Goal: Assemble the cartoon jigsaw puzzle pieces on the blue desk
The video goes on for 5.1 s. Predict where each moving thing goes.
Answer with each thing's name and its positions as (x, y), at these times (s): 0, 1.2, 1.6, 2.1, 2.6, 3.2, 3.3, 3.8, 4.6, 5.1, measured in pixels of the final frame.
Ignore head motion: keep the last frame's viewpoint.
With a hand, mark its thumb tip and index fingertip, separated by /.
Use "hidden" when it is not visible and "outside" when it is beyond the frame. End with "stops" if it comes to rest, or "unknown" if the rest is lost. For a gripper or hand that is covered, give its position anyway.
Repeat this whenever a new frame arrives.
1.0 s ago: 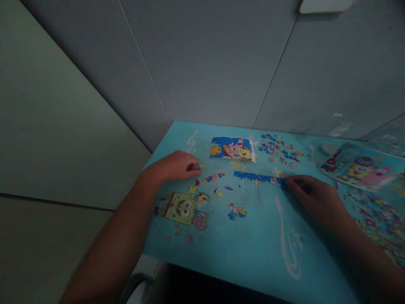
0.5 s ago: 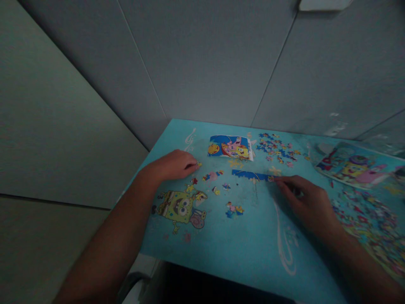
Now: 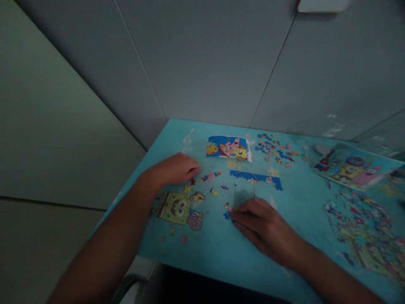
blue puzzle piece: (227, 215) (231, 221) (247, 196) (234, 178) (233, 180) (231, 178) stops
left hand: (199, 172)/(191, 178) (209, 177)/(198, 182) (209, 178)/(199, 182) (219, 175)/(215, 176) (224, 180)/(233, 176) (223, 180)/(233, 176) (223, 181)/(233, 176) (224, 181)/(234, 179) (199, 166)/(201, 167) (202, 175)/(194, 173)
right hand: (240, 226)/(228, 217) (237, 226)/(234, 227) (252, 202)/(243, 193) (234, 185)/(232, 175) (237, 188)/(232, 181) (236, 188)/(230, 182) (236, 188)/(230, 182) (237, 189)/(229, 182) (255, 187)/(248, 183) (264, 184)/(258, 183)

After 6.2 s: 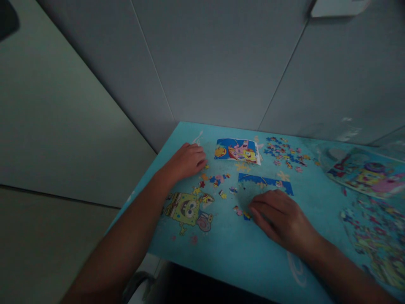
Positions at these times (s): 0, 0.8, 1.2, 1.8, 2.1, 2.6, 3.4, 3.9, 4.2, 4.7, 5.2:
blue and orange puzzle piece: hidden (202, 199) (202, 200) (242, 186) stops
left hand: (206, 162)/(199, 164) (210, 163)/(204, 164) (210, 163)/(204, 165) (226, 182)/(230, 177) (226, 194)/(236, 191) (229, 199)/(241, 193) (229, 196)/(240, 192) (229, 194)/(240, 189) stops
right hand: (254, 213)/(250, 211) (202, 203)/(202, 200) (204, 201)/(202, 204) (249, 188)/(245, 189) (252, 190)/(246, 189) (247, 200)/(239, 194) (246, 200)/(240, 197) (248, 198)/(242, 194) stops

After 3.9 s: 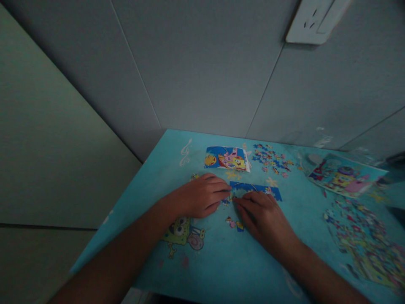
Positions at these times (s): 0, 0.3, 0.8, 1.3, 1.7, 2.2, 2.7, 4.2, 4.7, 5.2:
left hand: (221, 205)/(232, 198) (221, 205)/(232, 198) (222, 205)/(234, 198) (221, 206)/(234, 199) (221, 206)/(234, 198) (221, 200)/(235, 194) (194, 164)/(201, 159) (215, 191)/(217, 187) (217, 190)/(216, 188) (201, 163)/(202, 162)
right hand: (241, 207)/(234, 204) (240, 208)/(234, 205) (240, 208)/(234, 205) (241, 207)/(235, 204) (246, 208)/(237, 201) (246, 210)/(233, 202) (245, 209)/(233, 199) (247, 207)/(235, 203) (248, 205)/(236, 201) (242, 212)/(238, 214)

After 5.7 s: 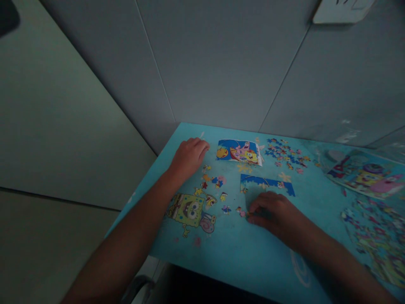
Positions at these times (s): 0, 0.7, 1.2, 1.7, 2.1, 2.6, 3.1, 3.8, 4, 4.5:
orange puzzle piece: (206, 178) (206, 178) (206, 177) (207, 177) (208, 178) (209, 177) (209, 174) (242, 197) stops
yellow and blue corner puzzle piece: (249, 215) (247, 210) hidden hidden hidden hidden hidden (245, 224) stops
left hand: (207, 149)/(208, 150) (208, 153)/(209, 155) (221, 170)/(221, 168) (207, 181)/(196, 177) (207, 179)/(203, 174) (209, 181)/(206, 177) (212, 172)/(208, 177) (238, 197)/(241, 198) (240, 200)/(242, 196) (238, 203)/(233, 196)
right hand: (251, 216)/(250, 215) (251, 211)/(244, 210) (248, 214)/(238, 214) (247, 215)/(238, 215) (247, 214)/(238, 216) (247, 214)/(236, 214) (248, 215)/(236, 215) (253, 200)/(246, 199) (253, 199)/(248, 197) (246, 204)/(244, 204)

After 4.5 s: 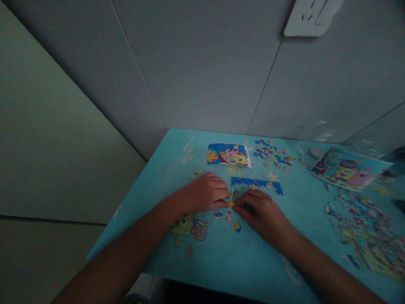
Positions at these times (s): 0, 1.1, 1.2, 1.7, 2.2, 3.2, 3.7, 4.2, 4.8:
left hand: (229, 207)/(225, 200) (226, 207)/(225, 204) (226, 210)/(225, 207) (226, 210)/(225, 207) (227, 216)/(229, 208) (226, 215)/(233, 204) (226, 215)/(231, 202) (227, 216)/(232, 204) (219, 191)/(224, 185)
right hand: (237, 207)/(235, 207) (243, 199)/(241, 199) (240, 204)/(239, 201) (238, 203)/(238, 205) (238, 203)/(237, 203) (239, 196)/(235, 199) (244, 196)/(237, 196) (244, 202)/(232, 198) (245, 202)/(233, 199)

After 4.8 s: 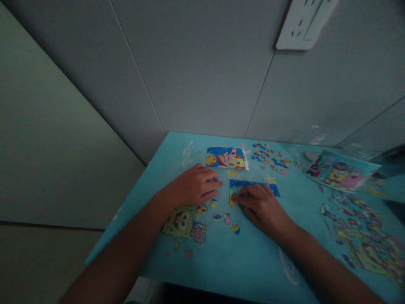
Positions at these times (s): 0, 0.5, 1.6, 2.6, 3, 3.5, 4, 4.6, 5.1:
blue and white puzzle piece: (217, 217) (217, 217) (217, 217) (217, 217) (215, 219) (205, 228) stops
yellow and blue corner puzzle piece: (235, 229) (235, 229) (235, 229) (235, 229) (235, 229) (235, 230) (234, 230) (232, 227) (233, 209)
left hand: (217, 193)/(222, 187) (192, 160)/(193, 160) (208, 180)/(211, 180) (209, 178)/(209, 177) (209, 179)/(209, 174) (209, 178)/(210, 175) (211, 188)/(201, 184) stops
right hand: (244, 204)/(232, 201) (234, 208)/(230, 203) (235, 204)/(230, 201) (235, 215)/(226, 211) (226, 228)/(215, 222) (232, 218)/(220, 214) (237, 234)/(241, 228) (234, 232)/(235, 226) (240, 207)/(238, 204)

